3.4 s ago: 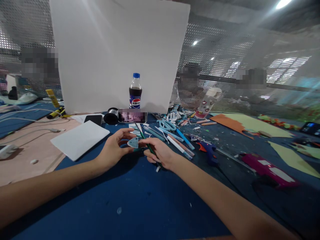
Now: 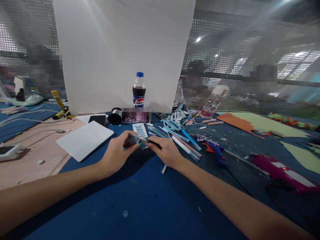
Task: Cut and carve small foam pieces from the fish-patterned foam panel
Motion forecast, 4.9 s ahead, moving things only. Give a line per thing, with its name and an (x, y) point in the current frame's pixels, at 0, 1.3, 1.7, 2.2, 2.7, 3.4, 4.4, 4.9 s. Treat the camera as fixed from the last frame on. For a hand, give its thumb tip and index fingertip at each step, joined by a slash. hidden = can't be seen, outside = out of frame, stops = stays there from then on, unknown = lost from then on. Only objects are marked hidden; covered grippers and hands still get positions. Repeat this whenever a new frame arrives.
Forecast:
green-handled craft knife: (149, 141) (149, 142) (148, 142) (150, 143) (152, 145) (149, 148) (152, 141) (145, 145)
small triangular blue foam piece: (134, 139) (135, 141) (135, 140) (137, 142) (142, 146) (141, 149) (135, 140) (133, 140)
left hand: (137, 144)/(137, 137) (138, 145)/(137, 139) (138, 145)/(137, 139) (140, 147)/(139, 142) (143, 152)/(145, 138) (143, 154)/(145, 152) (142, 143)/(139, 138) (139, 140)/(134, 139)
right hand: (147, 143)/(145, 146) (147, 145)/(145, 147) (148, 145)/(146, 147) (150, 144)/(146, 146) (146, 145)/(150, 151) (146, 148)/(148, 154) (150, 141)/(154, 148) (145, 145)/(151, 151)

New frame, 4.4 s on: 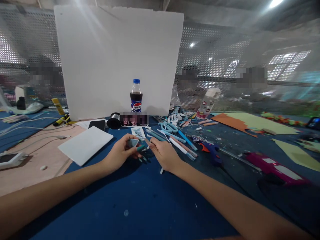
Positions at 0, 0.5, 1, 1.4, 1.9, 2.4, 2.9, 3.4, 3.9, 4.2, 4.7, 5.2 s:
green-handled craft knife: (150, 143) (144, 147) (143, 147) (143, 147) (143, 146) (143, 146) (143, 145) (152, 142) (150, 147) (152, 145) (150, 151) (157, 136)
small triangular blue foam piece: (134, 143) (132, 142) (132, 143) (132, 143) (132, 143) (133, 143) (133, 143) (136, 145) (140, 153) (141, 152) (142, 156) (141, 151)
left hand: (140, 145)/(137, 140) (137, 143)/(133, 142) (138, 144)/(133, 144) (138, 145)/(133, 144) (137, 145)/(133, 144) (138, 146)/(134, 145) (138, 145)/(134, 145) (139, 150)/(137, 147) (145, 158)/(145, 148) (145, 159)/(145, 148) (144, 163)/(146, 149) (144, 156)/(143, 148)
right hand: (148, 143)/(152, 150) (143, 147)/(149, 153) (143, 149)/(148, 154) (143, 149)/(148, 154) (143, 149)/(149, 154) (143, 149)/(149, 154) (143, 149)/(149, 154) (148, 142)/(153, 149) (143, 148)/(150, 154) (146, 144)/(151, 152) (143, 151)/(146, 159) (155, 138)/(159, 139)

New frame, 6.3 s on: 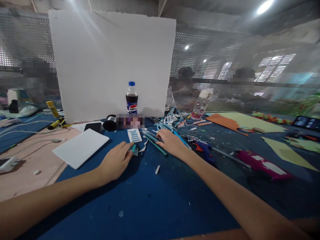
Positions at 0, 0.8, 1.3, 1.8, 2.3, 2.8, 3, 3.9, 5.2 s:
teal marker pen: (151, 136) (154, 130) (148, 143) (151, 150) (154, 152) (166, 137) (155, 149) (145, 145) (143, 148)
left hand: (131, 149)/(135, 145) (127, 144)/(129, 138) (131, 144)/(129, 156) (135, 158)/(135, 162) (133, 155)/(134, 160) (118, 138)/(117, 146) (121, 137)/(120, 147) (131, 152)/(129, 148) (131, 158)/(131, 150)
right hand: (157, 142)/(158, 140) (161, 136)/(161, 137) (143, 146)/(138, 143) (143, 146)/(140, 143) (146, 147)/(139, 145) (169, 135)/(164, 132) (156, 136)/(146, 145) (144, 141)/(147, 145) (142, 143)/(144, 150)

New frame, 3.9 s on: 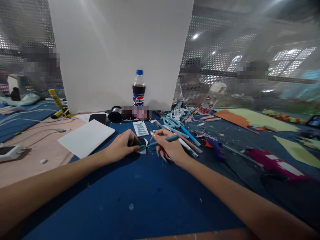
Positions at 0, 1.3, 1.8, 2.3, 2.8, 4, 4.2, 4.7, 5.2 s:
teal marker pen: (163, 140) (161, 143) (161, 143) (161, 143) (162, 144) (163, 146) (162, 147) (164, 143) (165, 141)
left hand: (139, 146)/(136, 141) (139, 151)/(139, 143) (139, 151)/(139, 143) (140, 146)/(139, 143) (139, 148)/(139, 143) (139, 148)/(138, 144) (138, 147)/(138, 143) (136, 139)/(135, 147) (141, 158)/(140, 141)
right hand: (154, 135)/(156, 140) (152, 137)/(154, 145) (152, 137)/(155, 146) (152, 137)/(155, 146) (152, 138)/(155, 146) (152, 140)/(156, 150) (152, 141)/(155, 150) (154, 137)/(154, 146) (155, 135)/(158, 142)

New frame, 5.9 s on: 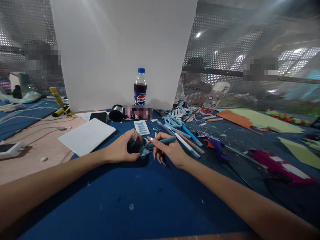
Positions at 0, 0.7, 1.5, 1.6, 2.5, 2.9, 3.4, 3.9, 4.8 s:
left hand: (138, 153)/(140, 142) (129, 151)/(138, 143) (129, 149)/(138, 143) stops
right hand: (152, 140)/(155, 144) (148, 146)/(148, 148) (147, 145)/(150, 149) (148, 144)/(150, 148) (147, 143)/(150, 149) (146, 142)/(150, 148) (147, 143)/(150, 149) (146, 143)/(149, 149) (148, 141)/(153, 149)

